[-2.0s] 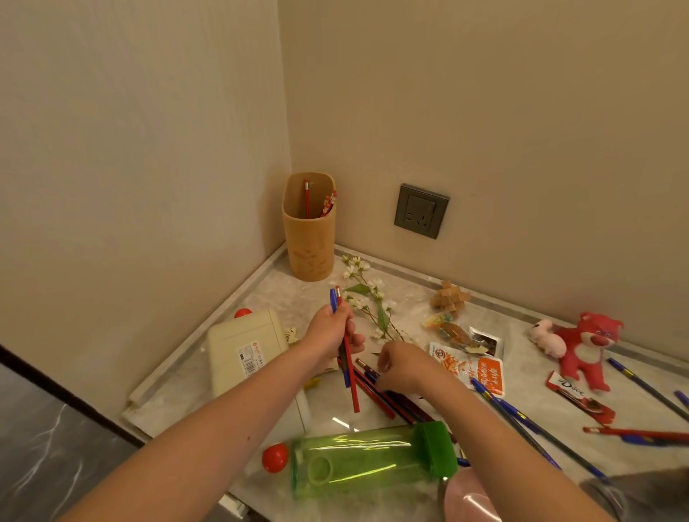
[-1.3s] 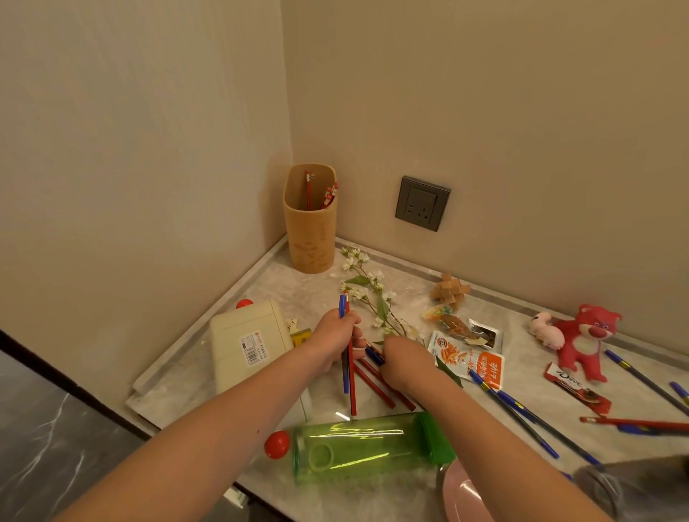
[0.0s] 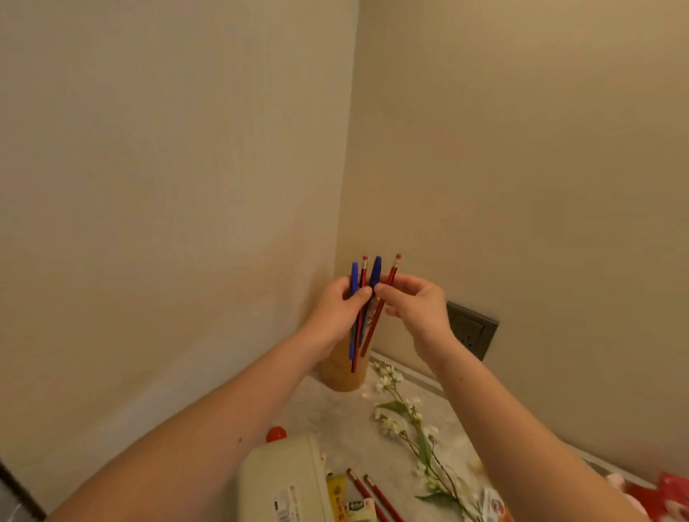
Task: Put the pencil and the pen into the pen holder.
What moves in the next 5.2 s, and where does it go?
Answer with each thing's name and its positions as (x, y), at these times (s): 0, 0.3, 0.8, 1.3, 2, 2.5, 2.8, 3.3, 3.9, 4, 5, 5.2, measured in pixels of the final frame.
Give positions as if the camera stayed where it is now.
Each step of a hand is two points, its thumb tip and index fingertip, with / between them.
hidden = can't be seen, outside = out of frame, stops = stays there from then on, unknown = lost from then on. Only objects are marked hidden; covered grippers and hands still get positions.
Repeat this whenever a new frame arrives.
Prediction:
blue pen and red pencil: (356, 314) (347, 280) hidden hidden hidden hidden hidden hidden hidden hidden hidden hidden
blue pen and red pencil: (375, 305) (363, 271) hidden hidden hidden hidden hidden hidden hidden hidden hidden hidden
pair of red pencils: (377, 499) (377, 499) (377, 499) (377, 499) outside outside outside outside outside outside (349, 311) (340, 279)
pair of blue pens: outside outside outside outside outside outside outside outside outside outside (367, 304) (357, 276)
left hand: (368, 284)/(375, 281) (358, 257)/(362, 254) (357, 299)/(357, 281) (376, 349)/(373, 320) (406, 455)/(385, 444) (459, 457)/(465, 465) (549, 490)/(567, 500) outside (557, 502)/(568, 505) (556, 486)/(579, 495) (353, 283)/(367, 277) (351, 261)/(364, 252)
right hand: (376, 286)/(377, 277) (367, 257)/(365, 249) (364, 303)/(367, 284) (394, 402)/(402, 368) outside/(413, 516) (461, 497)/(443, 491) outside outside outside (590, 521)/outside (374, 284)/(363, 278) (367, 256)/(364, 253)

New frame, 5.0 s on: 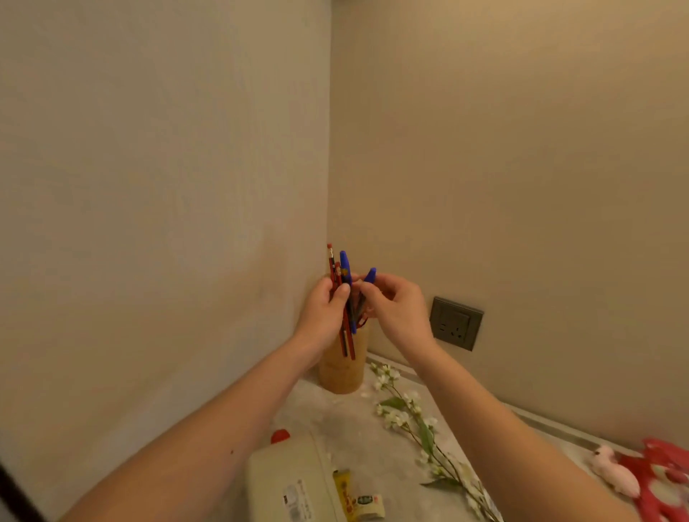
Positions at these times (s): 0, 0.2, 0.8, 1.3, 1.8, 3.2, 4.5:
pair of red pencils: (341, 305) (334, 279) hidden hidden hidden hidden hidden
pair of blue pens: (357, 299) (348, 276) hidden hidden hidden hidden hidden
left hand: (344, 283)/(357, 276) (341, 263)/(352, 253) (340, 316)/(351, 292) (386, 324)/(399, 306) (556, 429)/(582, 420) outside outside
right hand: (363, 281)/(353, 277) (355, 257)/(352, 254) (357, 301)/(355, 286) (428, 326)/(415, 319) (605, 459)/(594, 445) outside outside

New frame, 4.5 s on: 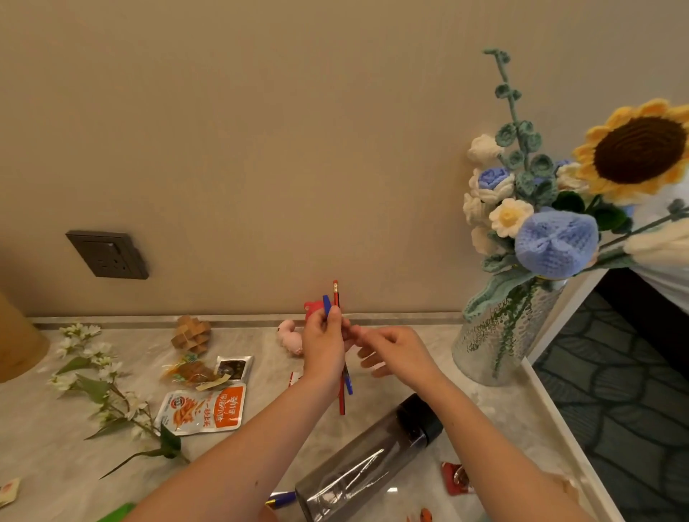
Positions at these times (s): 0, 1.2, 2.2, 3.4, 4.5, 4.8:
red pencil and blue pen: (340, 347) (299, 321) outside hidden hidden hidden
blue pen: hidden (313, 297) outside hidden hidden hidden
blue pen: hidden (355, 344) outside outside outside outside
left hand: (334, 308)/(344, 316) (291, 288)/(298, 286) outside outside outside outside
right hand: (357, 332)/(353, 344) (327, 312)/(319, 322) outside outside (19, 397)/(13, 396) outside

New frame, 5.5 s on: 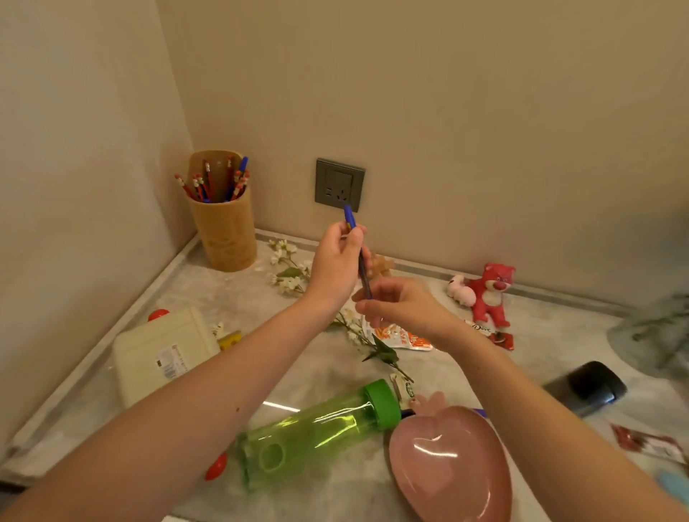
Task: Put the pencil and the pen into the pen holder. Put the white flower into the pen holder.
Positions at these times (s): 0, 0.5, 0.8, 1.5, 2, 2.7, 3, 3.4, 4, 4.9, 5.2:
blue pen: (360, 258) (421, 355) (450, 394) (466, 370) (418, 294) (208, 135) (201, 157) hidden hidden hidden hidden
blue pen: (476, 412) (476, 412) (474, 399) (470, 365) (430, 297) (226, 142) (216, 158) hidden hidden hidden hidden
white flower sprig: (337, 315) (337, 315) (337, 315) (337, 315) (337, 315) (337, 315) (337, 315) (337, 315) (337, 315) (309, 240) (267, 256)
white flower sprig: (301, 274) (301, 274) (301, 274) (301, 274) (301, 274) (301, 274) (301, 274) (301, 274) (301, 274) (314, 196) (305, 190)
left hand: (355, 228)/(366, 231) (430, 325)/(438, 330) (456, 359)/(463, 366) (468, 340)/(475, 334) (418, 266)/(425, 250) (221, 132)/(221, 113) (210, 166)/(208, 149) (214, 170)/(221, 143) (292, 275)/(299, 276) (314, 271)/(318, 258) (284, 258)/(286, 248)
right hand: (357, 309)/(354, 305) (444, 382)/(434, 384) (474, 407)/(461, 405) (483, 351)/(481, 344) (428, 257)/(428, 248) (223, 120)/(218, 107) (213, 154)/(208, 146) (259, 175)/(248, 170) (313, 295)/(314, 287) (311, 182)/(294, 183) (306, 171)/(281, 176)

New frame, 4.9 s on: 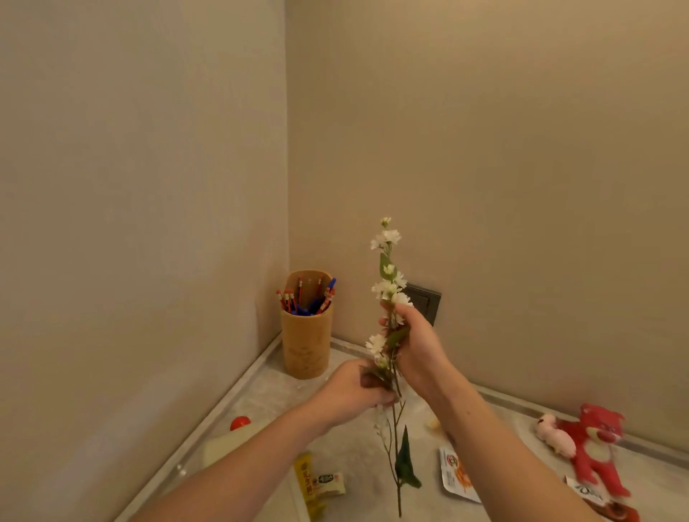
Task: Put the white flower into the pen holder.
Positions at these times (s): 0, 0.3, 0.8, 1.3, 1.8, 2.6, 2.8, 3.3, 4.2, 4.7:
white flower sprig: (388, 361) (347, 373) (305, 371) (307, 350) (278, 320) (281, 221) (288, 237) (288, 265) stops
white flower sprig: (394, 317) (388, 313) (372, 305) (344, 295) (332, 270) (333, 216) (327, 235) (325, 270) stops
left hand: (393, 396)/(398, 381) (364, 378)/(367, 367) (305, 356)/(313, 349) (350, 329)/(327, 319) (293, 284)/(302, 301) (286, 214)/(297, 212) (293, 233)/(301, 233) (296, 270)/(297, 272) (321, 344)/(288, 319) (370, 476)/(365, 440)
right hand: (395, 307)/(377, 305) (392, 299)/(369, 301) (370, 310)/(350, 301) (349, 308)/(330, 300) (326, 261)/(328, 249) (328, 217)/(331, 207) (323, 240)/(324, 228) (317, 282)/(321, 274) (355, 365)/(362, 346) (397, 510)/(390, 475)

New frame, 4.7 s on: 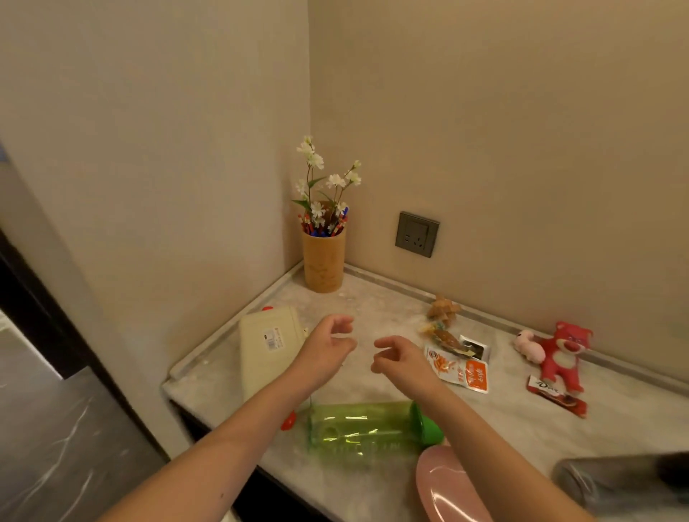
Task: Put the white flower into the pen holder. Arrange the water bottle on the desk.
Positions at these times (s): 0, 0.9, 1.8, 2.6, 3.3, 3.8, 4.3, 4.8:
green water bottle: (375, 426) (423, 374) (665, 350) outside outside stops
gray water bottle with black cap: (630, 481) (630, 481) (630, 481) (630, 481) (630, 481) (630, 481) (631, 488) (664, 450)
left hand: (355, 338)/(354, 316) (440, 378)/(424, 339) (661, 368)/(658, 331) outside outside outside outside/(658, 433) outside/(674, 403)
right hand: (373, 363)/(372, 345) (459, 364)/(465, 350) (687, 358)/outside outside outside outside outside outside

